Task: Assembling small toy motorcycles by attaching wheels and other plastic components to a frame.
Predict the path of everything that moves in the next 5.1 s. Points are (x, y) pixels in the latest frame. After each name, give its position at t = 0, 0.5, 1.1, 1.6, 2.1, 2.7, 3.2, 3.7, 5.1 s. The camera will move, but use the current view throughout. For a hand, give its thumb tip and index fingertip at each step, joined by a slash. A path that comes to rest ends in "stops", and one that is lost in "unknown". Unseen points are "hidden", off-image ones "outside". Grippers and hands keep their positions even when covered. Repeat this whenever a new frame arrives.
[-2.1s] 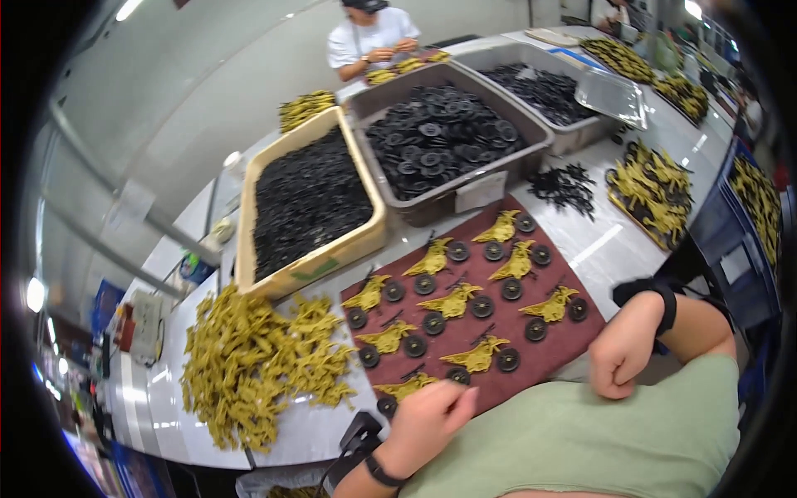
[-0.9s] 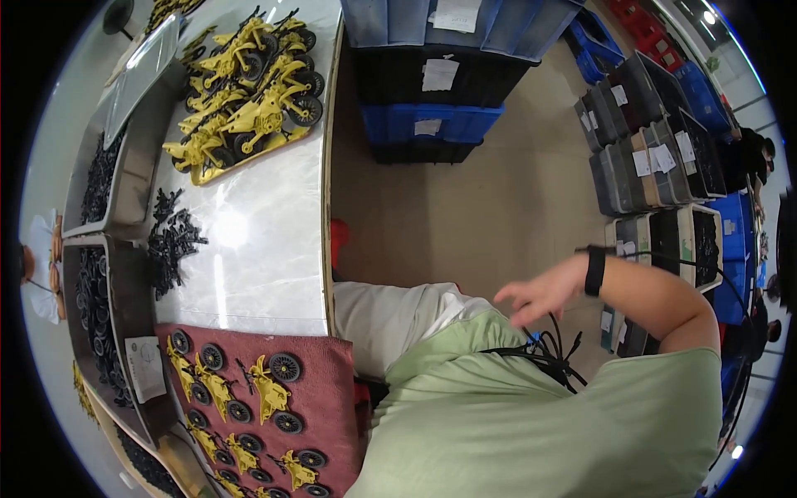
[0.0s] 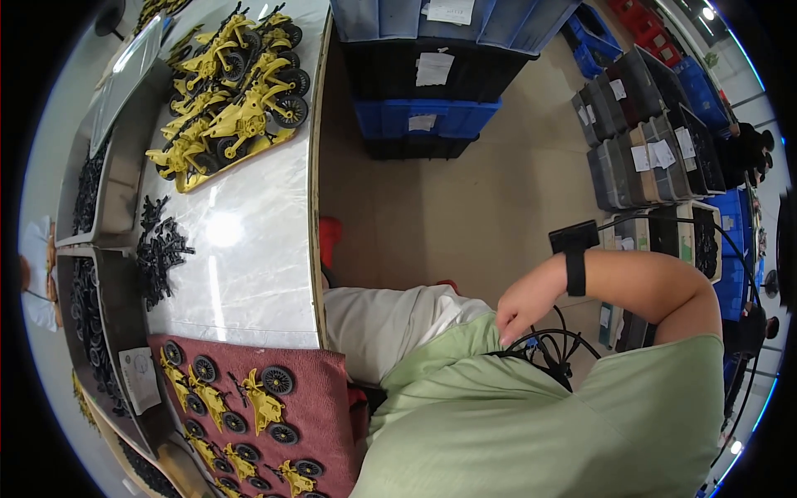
right hand: (509, 353)/(514, 344) (532, 345)/(545, 334) (522, 342)/(533, 332) (518, 306)/(528, 305) (510, 276)/(518, 274) (518, 269)/(524, 268) (520, 272)/(525, 270) (387, 411)/(397, 416) outside/(285, 492)

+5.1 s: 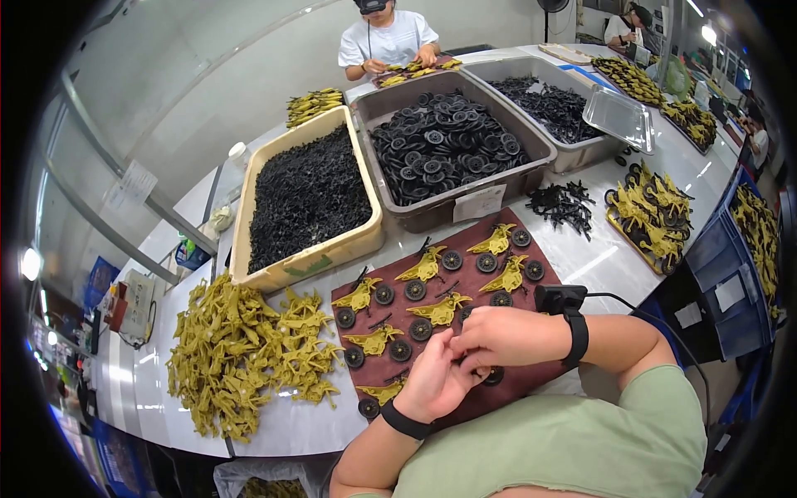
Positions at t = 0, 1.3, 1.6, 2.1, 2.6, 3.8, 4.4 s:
left hand: (448, 332)/(475, 332) (429, 311)/(438, 337) (426, 304)/(422, 302) (407, 307)/(405, 301) (436, 306)/(423, 307) (441, 303)/(433, 305) (442, 302)/(434, 301)
right hand: (469, 366)/(461, 355) (489, 306)/(487, 301) (512, 293)/(507, 289) (532, 268)/(527, 262) (464, 314)/(464, 308) (466, 318)/(473, 316) (467, 319)/(478, 317)

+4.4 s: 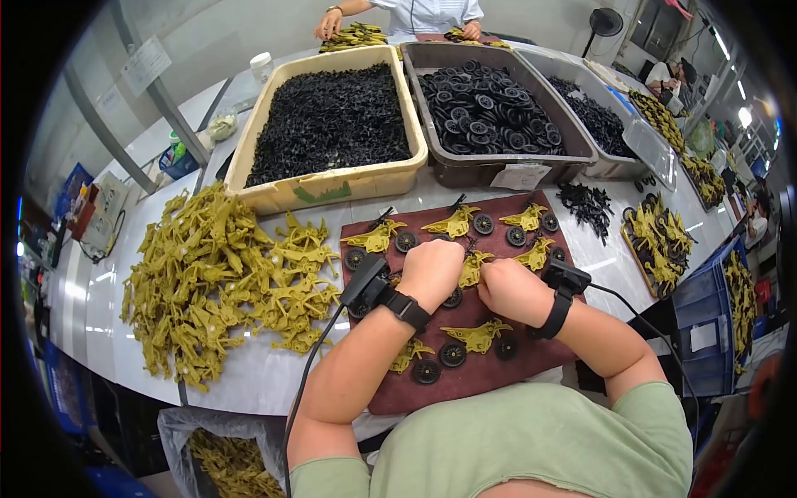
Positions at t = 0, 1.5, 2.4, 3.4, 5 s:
left hand: (456, 267)/(446, 264) (445, 268)/(439, 267) (463, 268)/(456, 270) (462, 293)/(457, 293) (441, 300)/(421, 275)
right hand: (481, 290)/(492, 290) (471, 240)/(468, 237) (473, 242)/(473, 233) (476, 255)/(476, 255) (433, 284)/(428, 278)

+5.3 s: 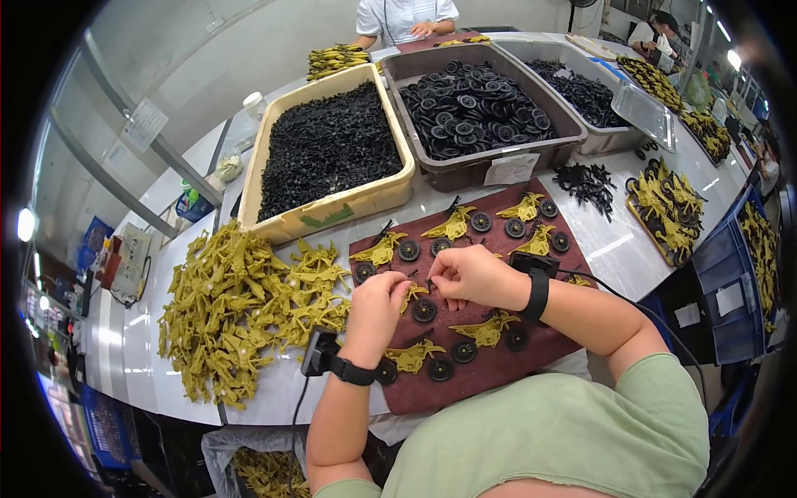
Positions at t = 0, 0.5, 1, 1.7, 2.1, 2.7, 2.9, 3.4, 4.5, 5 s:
yellow toy motorcycle: (408, 296) (403, 297) (407, 298) (406, 299) (412, 295) (422, 285) (416, 294) stops
left hand: (407, 285)/(402, 279) (396, 295)/(385, 294) (401, 292)/(392, 296) (400, 293)/(395, 294) (403, 289)/(397, 291) (406, 285)/(409, 285) (406, 290)/(404, 291) (406, 291)/(400, 293) (413, 316)/(403, 295) (412, 311)/(397, 300)
right hand: (437, 284)/(434, 283) (449, 325)/(446, 322) (438, 315)/(431, 306) (423, 313)/(429, 308) (423, 308)/(431, 303) (430, 303)/(442, 298) (423, 285)/(437, 284) (414, 280)/(415, 273) (422, 270)/(410, 271) (420, 273)/(415, 274)

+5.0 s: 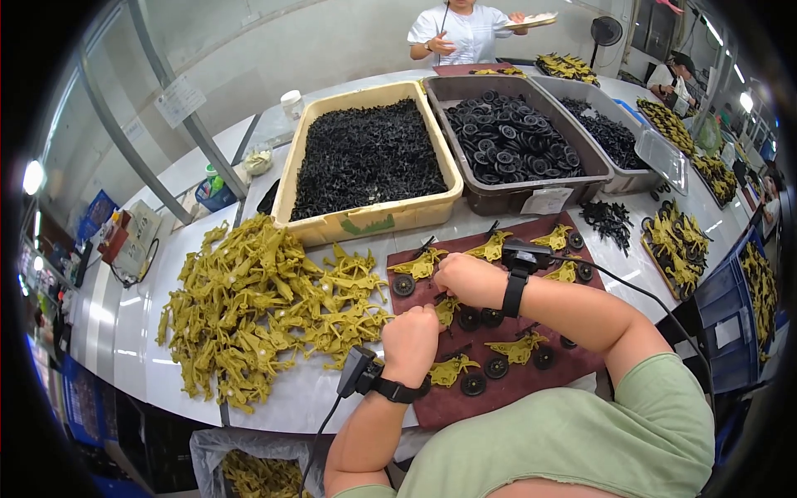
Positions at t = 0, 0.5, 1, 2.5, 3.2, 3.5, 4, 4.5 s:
left hand: (441, 327)/(427, 315) (438, 328)/(426, 318) (414, 293)/(429, 294) (430, 371)/(423, 370) (433, 369)/(425, 369) (434, 370)/(426, 370) (432, 369)/(425, 367) (437, 361)/(424, 357)
right hand: (453, 291)/(447, 291) (444, 291)/(443, 290) (442, 324)/(433, 310) (459, 394)/(460, 386) (459, 393)/(467, 393) (459, 395)/(466, 393) (460, 403)/(474, 394) (460, 406)/(471, 395)

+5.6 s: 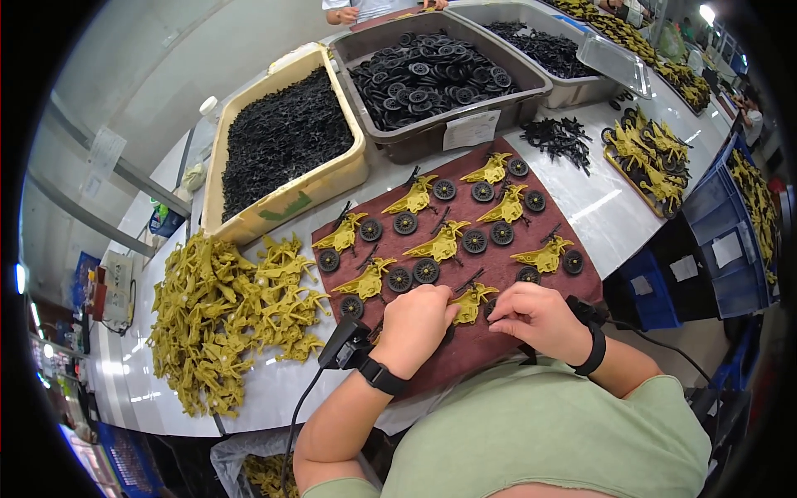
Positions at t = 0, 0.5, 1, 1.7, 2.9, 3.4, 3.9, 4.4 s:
left hand: (455, 307)/(445, 300) (460, 301)/(448, 305) (457, 303)/(449, 303) (457, 301)/(448, 300) (487, 240)/(510, 265) (532, 227)/(550, 263) (524, 256)/(514, 250) (524, 267)/(514, 267)
right hand: (495, 326)/(496, 314) (501, 316)/(500, 306) (490, 325)/(497, 318) (489, 323)/(501, 321) (501, 303)/(491, 281) (536, 283)/(535, 265) (567, 281)/(559, 267) (557, 290)/(563, 287)

